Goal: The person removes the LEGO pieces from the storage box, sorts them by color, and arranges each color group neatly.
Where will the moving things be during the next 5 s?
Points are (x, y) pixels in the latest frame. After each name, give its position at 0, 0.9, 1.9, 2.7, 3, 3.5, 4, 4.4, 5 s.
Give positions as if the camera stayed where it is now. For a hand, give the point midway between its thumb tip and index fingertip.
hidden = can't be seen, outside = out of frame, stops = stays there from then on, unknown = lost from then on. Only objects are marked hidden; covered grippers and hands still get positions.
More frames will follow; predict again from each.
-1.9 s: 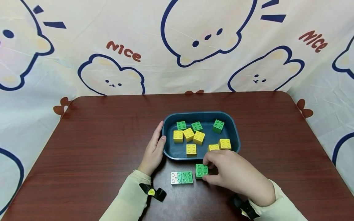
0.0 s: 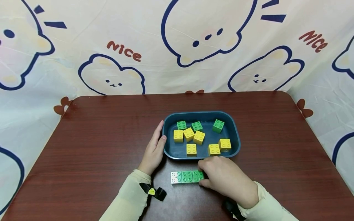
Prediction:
right hand: (198, 180) (194, 172) (195, 162) (200, 144) (203, 139) (206, 136) (214, 127) (213, 127) (210, 128)

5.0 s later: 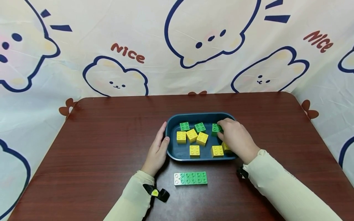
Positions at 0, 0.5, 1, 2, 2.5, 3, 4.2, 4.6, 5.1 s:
green LEGO brick: (216, 130) (217, 130) (217, 134) (214, 152) (216, 160) (217, 168) (214, 177) stops
right hand: (213, 129) (213, 130) (215, 134) (212, 154) (214, 162) (215, 170) (210, 178) stops

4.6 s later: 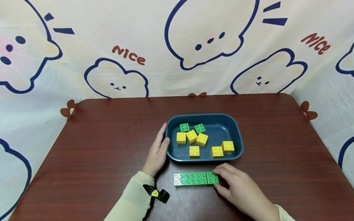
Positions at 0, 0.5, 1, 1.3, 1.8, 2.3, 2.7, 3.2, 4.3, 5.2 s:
right hand: (209, 180) (209, 180) (208, 181) (208, 181) (210, 174) (207, 170) (205, 158) (205, 145) (201, 129) (197, 129)

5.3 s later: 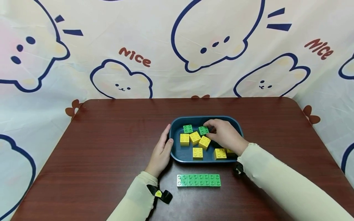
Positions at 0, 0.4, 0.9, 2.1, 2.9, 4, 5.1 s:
green LEGO brick: (204, 131) (206, 130) (210, 132) (214, 145) (223, 161) (229, 178) (227, 180)
right hand: (201, 131) (204, 129) (209, 131) (213, 144) (222, 159) (227, 179) (224, 182)

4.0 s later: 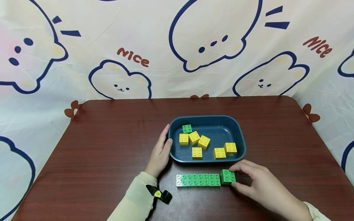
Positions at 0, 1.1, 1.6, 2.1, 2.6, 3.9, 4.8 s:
right hand: (226, 178) (224, 181) (223, 182) (223, 182) (223, 182) (218, 162) (206, 147)

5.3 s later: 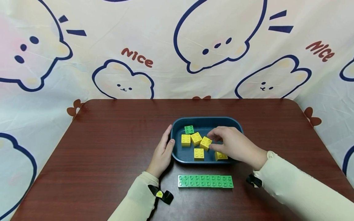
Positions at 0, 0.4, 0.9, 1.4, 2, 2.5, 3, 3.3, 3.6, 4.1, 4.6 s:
right hand: (204, 143) (200, 138) (193, 134) (188, 132) stops

